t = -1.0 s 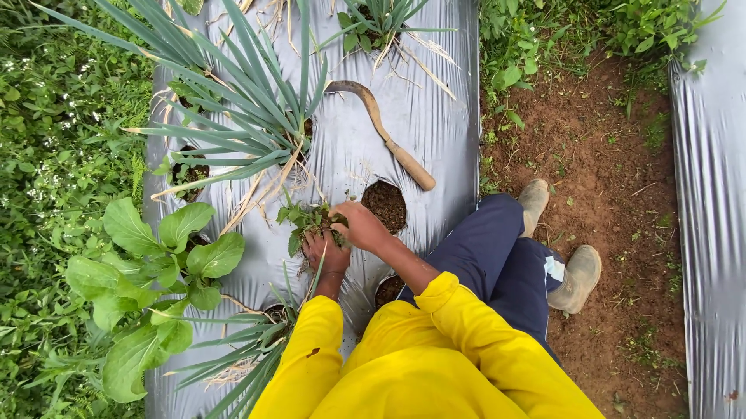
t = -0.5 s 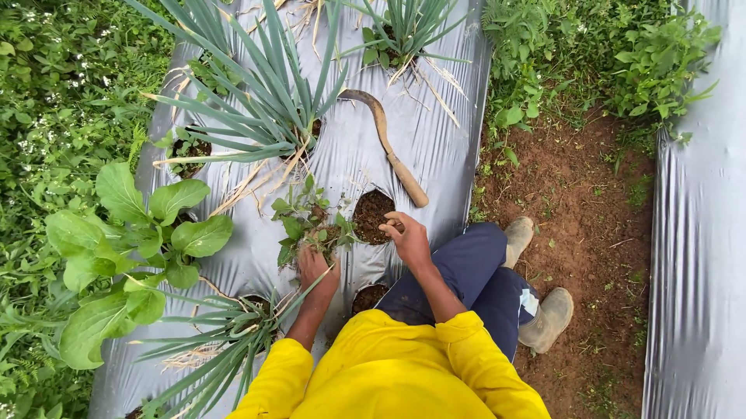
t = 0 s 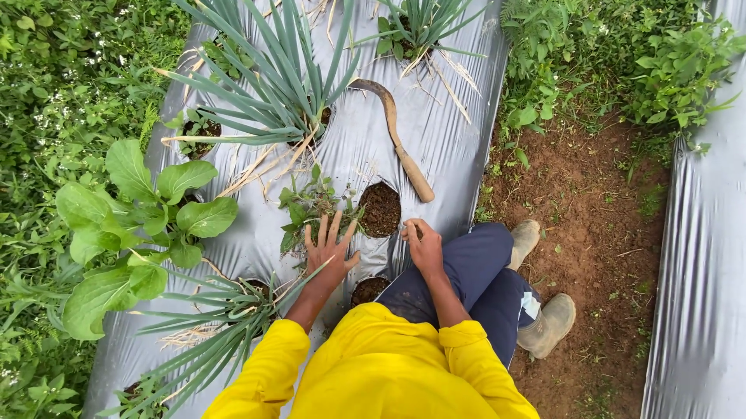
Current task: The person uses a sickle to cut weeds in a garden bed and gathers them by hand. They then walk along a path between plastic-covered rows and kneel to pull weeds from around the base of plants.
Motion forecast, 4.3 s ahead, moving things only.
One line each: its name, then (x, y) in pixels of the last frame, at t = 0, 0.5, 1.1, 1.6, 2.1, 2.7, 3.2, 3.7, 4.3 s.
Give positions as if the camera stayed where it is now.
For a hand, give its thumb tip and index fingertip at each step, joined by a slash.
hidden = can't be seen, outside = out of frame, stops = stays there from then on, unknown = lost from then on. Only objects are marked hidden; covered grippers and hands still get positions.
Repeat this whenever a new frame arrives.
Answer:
bunch of dry onion leaves: (259, 170) (259, 170) (264, 167) (261, 173) (260, 174) (260, 172) (244, 180) (242, 187) (268, 231)
left hand: (355, 247)/(355, 221) (324, 159)/(285, 148) (317, 163)/(317, 164) (315, 166)/(310, 166) (313, 191)/(307, 189) (293, 188)/(276, 176) (299, 148)/(288, 121) (289, 150)/(286, 148) (308, 202)/(301, 189)

